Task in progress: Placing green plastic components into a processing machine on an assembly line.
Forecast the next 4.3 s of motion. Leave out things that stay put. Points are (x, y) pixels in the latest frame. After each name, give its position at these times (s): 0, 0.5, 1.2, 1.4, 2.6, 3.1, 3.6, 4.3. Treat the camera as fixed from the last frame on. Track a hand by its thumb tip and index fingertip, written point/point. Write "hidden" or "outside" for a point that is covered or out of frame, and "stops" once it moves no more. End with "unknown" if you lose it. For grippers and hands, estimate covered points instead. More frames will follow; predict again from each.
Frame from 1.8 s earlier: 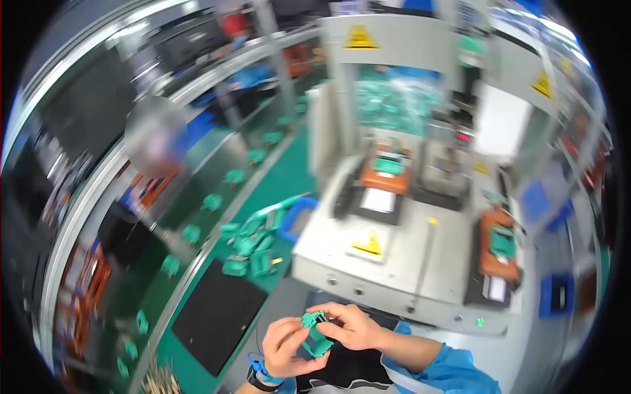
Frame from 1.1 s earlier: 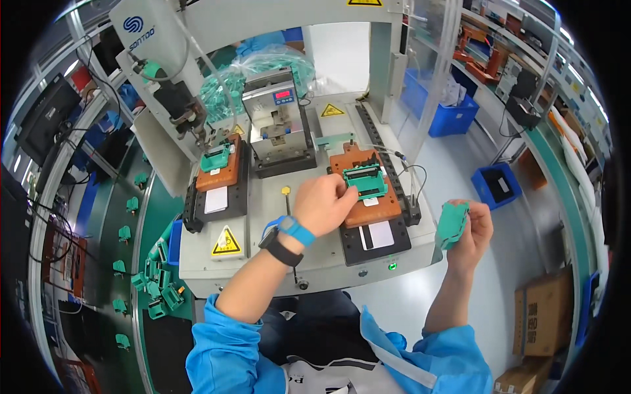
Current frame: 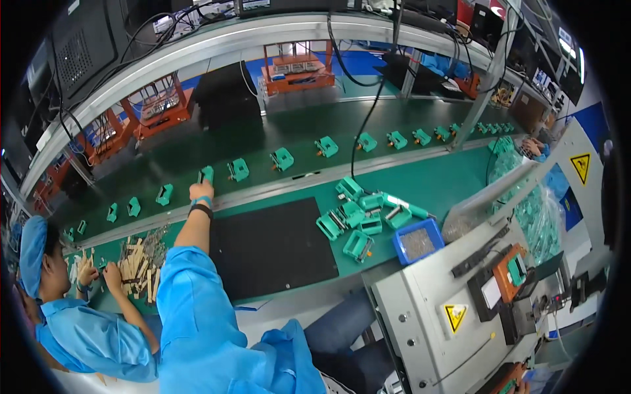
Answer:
green plastic housing: (509, 386) hidden hidden hidden (533, 356) stops
green plastic housing: (206, 175) (161, 196) stops
green plastic housing: (517, 269) (517, 269) (517, 269) (517, 269) (487, 297) (375, 190) (212, 177) (190, 185)
green plastic housing: (238, 169) (243, 172) (379, 324) (391, 331) (480, 363) (483, 296) (491, 303) hidden
green plastic housing: (282, 159) (282, 159) (282, 159) (282, 159) (282, 159) (282, 159) (282, 159) (265, 172)
left hand: (205, 177)/(204, 186) (250, 178)/(238, 182) (360, 342)/(384, 319) (369, 337)/(391, 330) (475, 290)/(470, 283) (348, 179)/(342, 191) (215, 181)/(211, 186) (283, 185)/(264, 185)

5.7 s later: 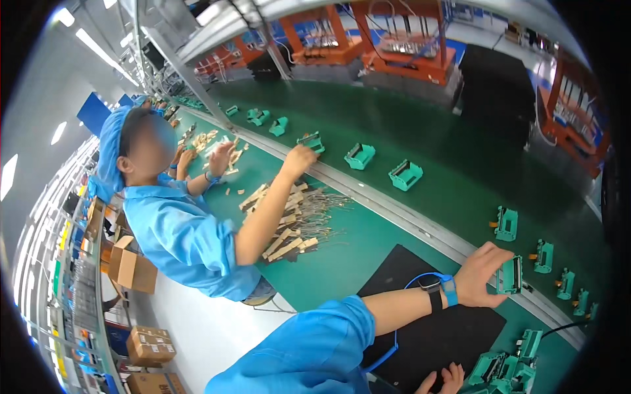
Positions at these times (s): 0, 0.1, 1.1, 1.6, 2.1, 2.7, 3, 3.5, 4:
green plastic housing: hidden hidden hidden hidden hidden hidden hidden (435, 179) (360, 161)
green plastic housing: (509, 276) (510, 275) outside outside hidden hidden hidden hidden hidden
green plastic housing: (506, 224) (506, 224) (506, 224) (506, 224) (506, 224) (506, 224) (506, 224) (506, 224) (458, 185)
left hand: (499, 293)/(510, 252) (500, 291)/(511, 251) outside unknown
right hand: (441, 370)/(448, 368) (442, 369)/(449, 367) outside outside unknown

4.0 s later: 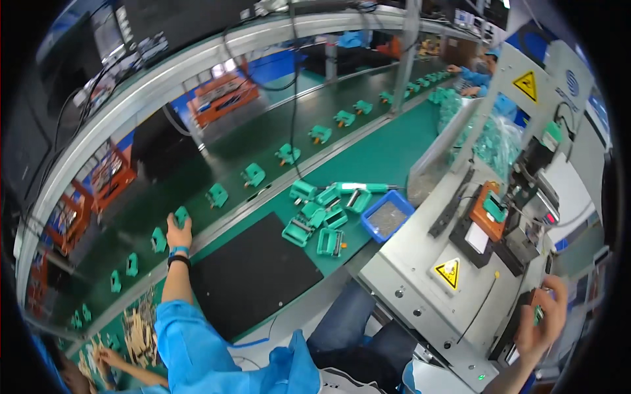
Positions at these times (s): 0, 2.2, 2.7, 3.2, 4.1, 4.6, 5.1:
green plastic housing: (181, 217) (237, 280) (237, 280) (270, 251) (313, 334) (376, 344) hidden
left hand: (188, 218)/(170, 212) outside unknown

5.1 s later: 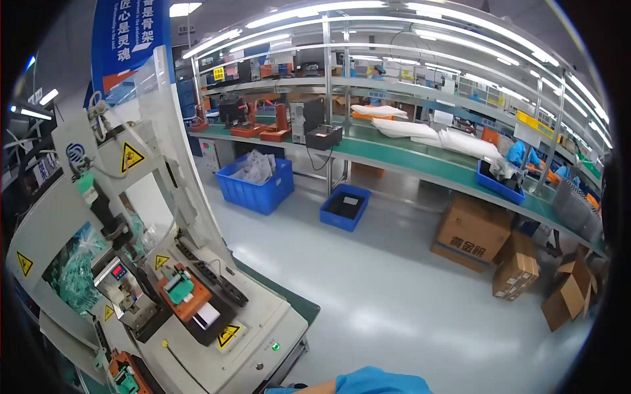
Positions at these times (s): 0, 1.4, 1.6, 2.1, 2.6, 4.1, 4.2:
green plastic housing: (179, 288) (179, 288) (179, 288) (179, 288) (179, 288) outside outside
green plastic housing: hidden (140, 362) (140, 359) (133, 369) (99, 340) stops
right hand: outside (129, 356)/(119, 350) (130, 357)/(124, 353) (136, 378)/(117, 356) outside (198, 301)/(192, 296) (198, 301)/(192, 297)

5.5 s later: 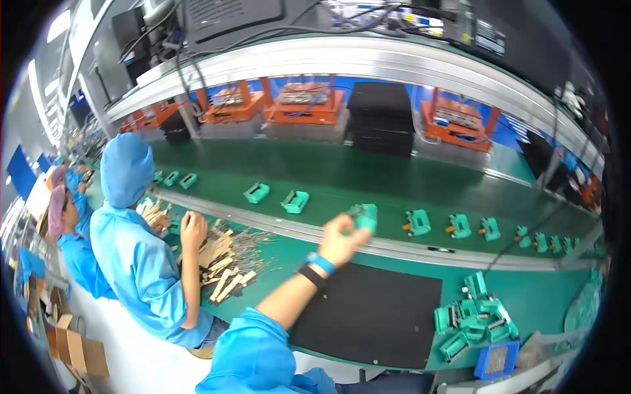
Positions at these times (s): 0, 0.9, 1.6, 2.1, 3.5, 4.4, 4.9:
green plastic housing: (364, 218) (444, 304) (442, 307) hidden hidden hidden hidden
green plastic housing: (417, 223) (417, 223) (417, 223) (417, 223) (417, 223) (417, 223) (366, 221)
left hand: (368, 232)/(351, 234) (436, 317)/(438, 286) (434, 319)/(440, 295) outside/(430, 381) (522, 380)/(512, 383) (295, 195)/(286, 198) (356, 229)/(346, 227)
right hand: outside (421, 343)/(427, 338) (451, 339)/(457, 326) (433, 369)/(436, 358) unknown

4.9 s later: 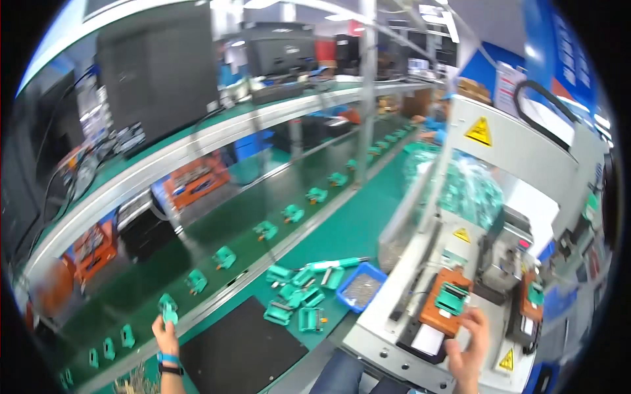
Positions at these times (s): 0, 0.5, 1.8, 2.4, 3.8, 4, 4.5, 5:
green plastic housing: (535, 294) (535, 294) (530, 336) (414, 333) (127, 333) (127, 333) hidden hidden
green plastic housing: (169, 309) (405, 385) (540, 371) (526, 333) hidden (532, 336) stops
green plastic housing: (196, 282) hidden hidden hidden (169, 309) (268, 336) (417, 374) (450, 358)
left hand: (171, 319)/(169, 322) outside/(420, 390) (517, 340)/(507, 340) (369, 330)/(360, 342) (173, 320)/(171, 330) (269, 354)/(257, 338) outside/(432, 384) (432, 359)/(444, 334)
right hand: (447, 344)/(461, 325) (415, 382)/(420, 359) (542, 370)/(547, 361) (525, 326)/(526, 320) (457, 339)/(469, 321) (394, 370)/(399, 345) (426, 374)/(432, 357) (465, 352)/(467, 348)

